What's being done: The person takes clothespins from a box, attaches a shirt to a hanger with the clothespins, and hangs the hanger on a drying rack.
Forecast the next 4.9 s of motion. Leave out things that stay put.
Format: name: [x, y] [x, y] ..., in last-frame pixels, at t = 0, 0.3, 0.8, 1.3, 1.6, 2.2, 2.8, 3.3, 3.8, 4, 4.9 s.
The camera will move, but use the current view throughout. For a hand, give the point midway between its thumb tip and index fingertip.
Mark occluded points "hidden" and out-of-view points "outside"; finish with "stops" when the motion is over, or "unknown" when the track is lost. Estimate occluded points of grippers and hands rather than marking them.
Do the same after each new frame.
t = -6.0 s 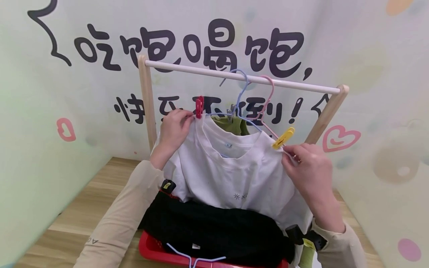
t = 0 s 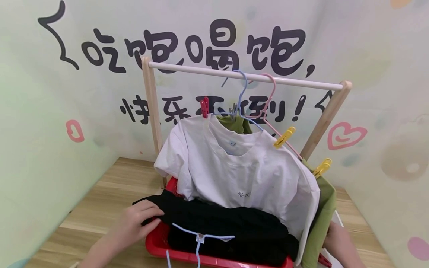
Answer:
black T-shirt with cartoon print: [221, 227] [225, 231] [224, 229] [223, 229] [223, 228] [221, 230] [214, 234] [233, 229] [234, 229] [234, 229] [211, 236]
light blue wire hanger: [201, 236] [206, 213] [210, 195] [212, 188] [212, 187] stops
gray clothespin: hidden [333, 225] [338, 219] [306, 213] [277, 204] [234, 201] [199, 198] [178, 189] [174, 191] [174, 192] [171, 193]
left hand: [162, 217] [164, 205] [167, 196] stops
right hand: [321, 235] [328, 226] [335, 220] [302, 213] [272, 205] [230, 199] [197, 196] [177, 187] [171, 188] [169, 191] [194, 198]

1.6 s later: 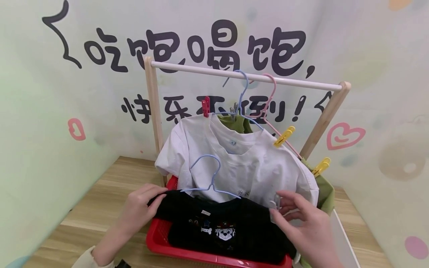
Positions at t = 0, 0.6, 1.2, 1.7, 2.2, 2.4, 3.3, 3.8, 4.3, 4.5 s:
black T-shirt with cartoon print: [223, 226] [221, 228] [214, 231] [233, 227] [233, 227] [233, 226] [211, 234] [220, 228] stops
gray clothespin: [276, 203] [234, 199] [199, 195] [178, 186] [175, 189] [174, 190] stops
right hand: [272, 203] [230, 197] [198, 194] [178, 185] [172, 186] [170, 189] [194, 196] [221, 198] [256, 205] [273, 210]

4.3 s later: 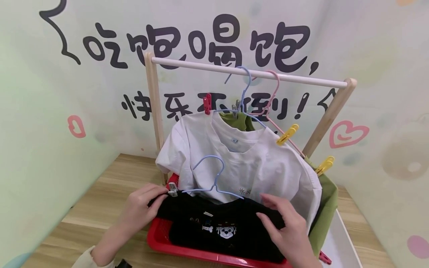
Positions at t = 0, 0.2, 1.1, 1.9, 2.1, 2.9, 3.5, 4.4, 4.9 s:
red clothespin: [325, 258] [325, 258] [325, 258] [325, 258] [325, 258] [327, 251] [328, 246] [334, 234] [309, 223]
right hand: [258, 204] [275, 210] [323, 226] [323, 236] [319, 240] [307, 252] [320, 247] [329, 234] [305, 224]

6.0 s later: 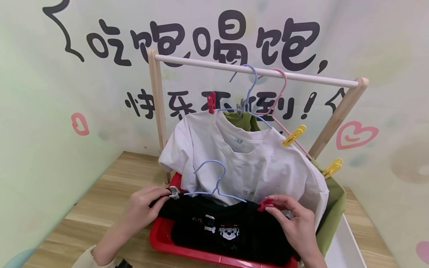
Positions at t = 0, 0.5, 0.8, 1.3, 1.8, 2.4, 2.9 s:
black T-shirt with cartoon print: [225, 227] [226, 228] [226, 228] [226, 222] [228, 209] [233, 183] [234, 176]
light blue wire hanger: [217, 189] [217, 191] [217, 194] [218, 172] [223, 139] [235, 96] [237, 86]
gray clothespin: [174, 193] [173, 193] [174, 195] [171, 175] [175, 140] [189, 97] [194, 87]
red clothespin: [265, 204] [265, 206] [266, 209] [274, 194] [286, 167] [296, 122] [291, 110]
left hand: [169, 195] [169, 195] [169, 195] [168, 177] [171, 147] [186, 107] [189, 97]
right hand: [267, 204] [267, 207] [268, 213] [279, 202] [290, 179] [300, 138] [296, 124]

